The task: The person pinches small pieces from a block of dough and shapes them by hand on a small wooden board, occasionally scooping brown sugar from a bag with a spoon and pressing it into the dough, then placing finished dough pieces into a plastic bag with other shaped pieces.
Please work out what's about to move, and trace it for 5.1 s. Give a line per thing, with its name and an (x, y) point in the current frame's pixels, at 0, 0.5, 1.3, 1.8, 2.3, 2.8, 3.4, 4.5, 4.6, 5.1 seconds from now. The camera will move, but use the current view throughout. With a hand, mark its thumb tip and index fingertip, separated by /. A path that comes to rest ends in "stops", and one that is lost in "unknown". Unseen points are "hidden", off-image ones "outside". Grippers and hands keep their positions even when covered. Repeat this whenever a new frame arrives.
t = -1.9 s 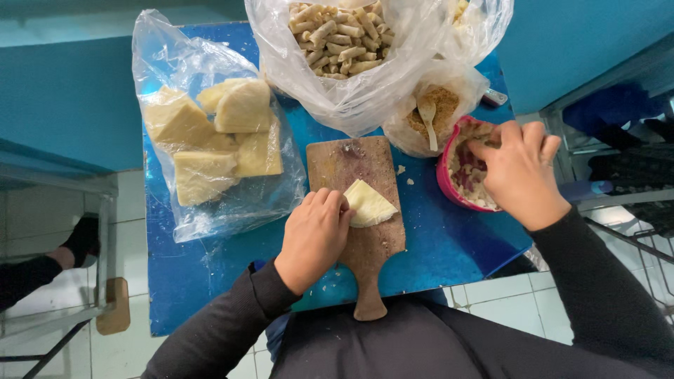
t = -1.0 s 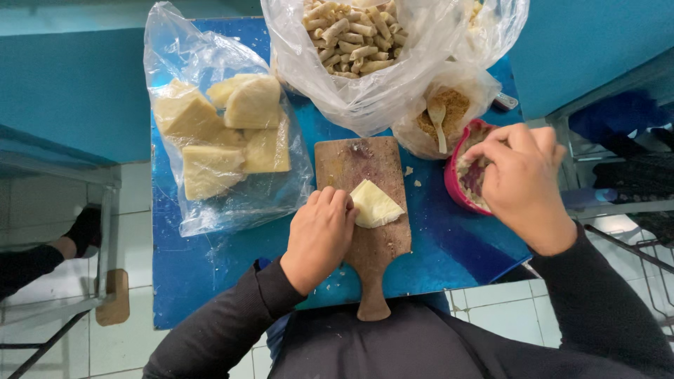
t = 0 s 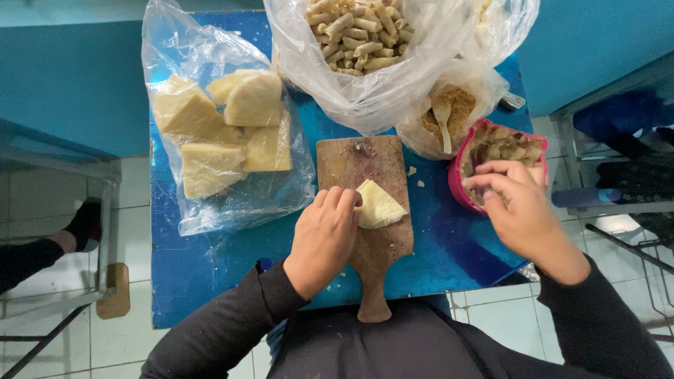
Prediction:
small plastic spoon: (443, 120) (443, 120) (443, 120) (443, 120) (443, 120) (443, 120) (454, 98) (465, 112) (465, 119) (394, 199)
right hand: (489, 194)/(468, 185) (407, 213)/(371, 189) (413, 210)/(376, 185) (402, 214)/(388, 189) (402, 232)/(371, 213) (440, 186)/(434, 175) (468, 99)/(468, 100) (499, 101)/(490, 101) (499, 108)/(488, 108) (429, 201)/(423, 190)

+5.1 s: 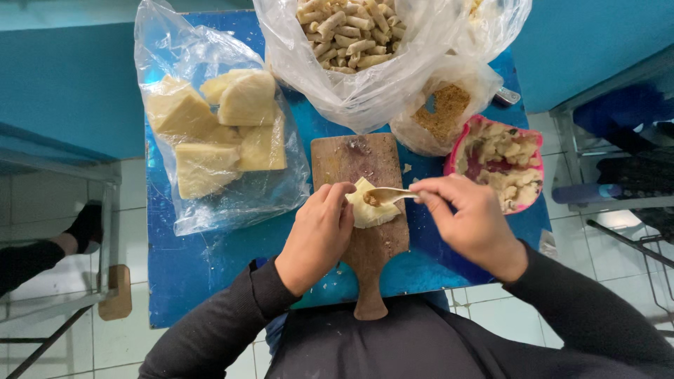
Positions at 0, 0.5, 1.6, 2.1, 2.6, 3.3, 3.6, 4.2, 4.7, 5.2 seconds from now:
small plastic spoon: (389, 196) (385, 211) (441, 114) stops
triangular dough wrapper: (372, 206) (371, 204) (372, 204) (366, 199) (363, 201) (363, 197) (365, 197) (364, 194) (365, 189) (363, 187)
left hand: (351, 207)/(352, 192) (352, 209)/(353, 192) (359, 213)/(366, 193) (357, 216)/(361, 199) (344, 215)/(351, 207) (358, 214)/(357, 209) (358, 211)/(355, 202) (353, 213)/(358, 204) (351, 209)/(360, 198) (347, 206)/(360, 193)
right hand: (424, 197)/(417, 187) (428, 240)/(400, 219) (397, 214)/(390, 203) (377, 220)/(371, 201) (378, 218)/(369, 207) (376, 208)/(378, 193) (376, 206)/(378, 200) (376, 210)/(370, 202) (382, 205)/(373, 197) (377, 196)/(373, 193)

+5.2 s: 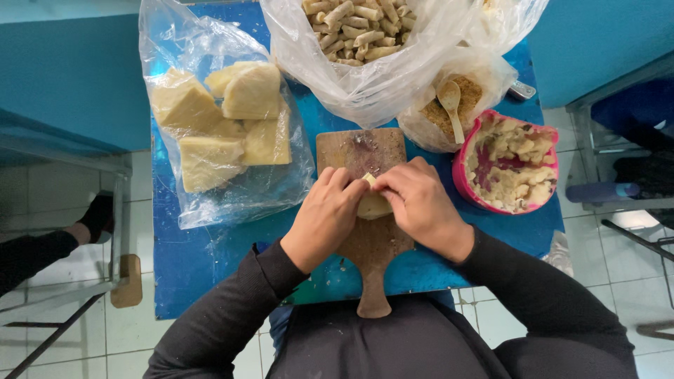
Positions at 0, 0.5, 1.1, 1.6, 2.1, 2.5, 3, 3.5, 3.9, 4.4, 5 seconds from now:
left hand: (353, 202)/(366, 189) (357, 196)/(365, 185) (359, 192)/(363, 161) (367, 207)/(367, 166) (379, 117)/(381, 116) (388, 147)/(387, 109) (354, 207)/(340, 190) (355, 206)/(341, 201) stops
right hand: (383, 192)/(380, 189) (380, 188)/(376, 180) (384, 189)/(372, 175) (386, 181)/(384, 159) (434, 221)/(434, 199) (464, 223)/(491, 182) (458, 219)/(480, 184) (466, 228)/(492, 200) (470, 229)/(494, 210) (415, 253)/(416, 196) (369, 234)/(365, 185)

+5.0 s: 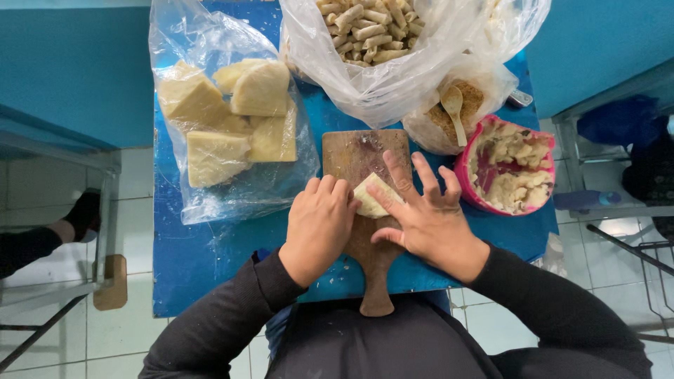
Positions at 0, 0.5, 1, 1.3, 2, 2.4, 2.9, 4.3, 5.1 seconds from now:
small plastic spoon: (455, 112) (455, 112) (455, 112) (455, 112) (455, 112) (451, 109) (466, 90) (396, 205) (455, 119)
left hand: (356, 205)/(345, 201) (357, 206)/(346, 201) (357, 206)/(346, 201) (356, 206)/(346, 201) (356, 205)/(351, 203) (357, 203)/(351, 203) (360, 205)/(356, 200) (358, 207)/(355, 193) (364, 208)/(372, 189)
right hand: (374, 233)/(372, 183) (378, 234)/(396, 189) (377, 235)/(376, 189) (384, 241)/(375, 209) (436, 179)/(449, 163) (452, 141)/(474, 125) (489, 89)/(480, 88) (445, 233)/(420, 215) (420, 202)/(420, 189)

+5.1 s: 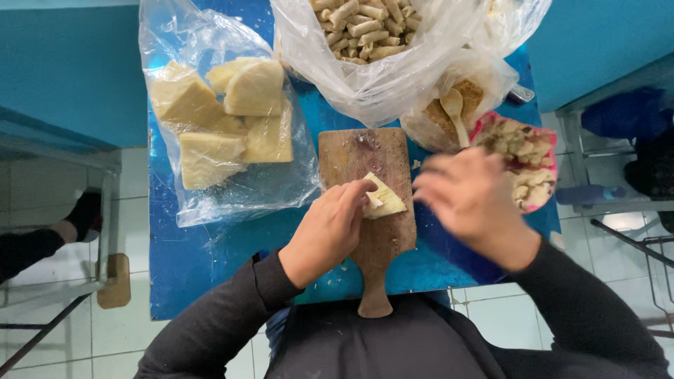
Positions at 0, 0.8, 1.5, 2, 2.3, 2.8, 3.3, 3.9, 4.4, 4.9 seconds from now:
triangular dough wrapper: (382, 198) (378, 197) (373, 195) (373, 193) (374, 189) (372, 187) (373, 187) (371, 182) (370, 177) (366, 168)
left hand: (363, 207)/(371, 187) (368, 208)/(373, 191) (361, 212)/(368, 204) (367, 208)/(367, 203) (372, 201)/(361, 198) (356, 204)/(366, 198) (361, 195)/(360, 189) (353, 199)/(365, 186) (356, 199)/(368, 180) (357, 185)/(363, 153)
right hand: (420, 200)/(419, 186) (405, 211)/(389, 192) (392, 221)/(386, 203) (386, 217)/(387, 204) (382, 197)/(392, 196) (393, 201)/(381, 195) (381, 193)/(386, 189) (382, 192)/(381, 188) (379, 188)/(377, 183) (388, 184)/(373, 163)

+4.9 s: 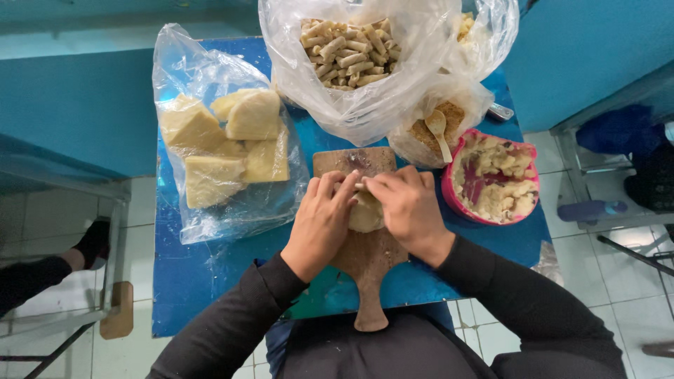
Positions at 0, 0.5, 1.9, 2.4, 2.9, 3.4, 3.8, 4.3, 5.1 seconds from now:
left hand: (352, 202)/(356, 171) (356, 169)/(364, 136) (350, 217)/(348, 213) (350, 220)/(349, 211) (349, 221)/(348, 214) (347, 220)/(347, 211) (348, 217)/(345, 210) stops
right hand: (382, 201)/(366, 181) (402, 181)/(404, 160) (486, 195)/(463, 192) (501, 205)/(477, 214) (454, 221)/(417, 207) (406, 218)/(368, 196) (399, 224)/(359, 202) (403, 225)/(360, 203) (405, 217)/(370, 196)

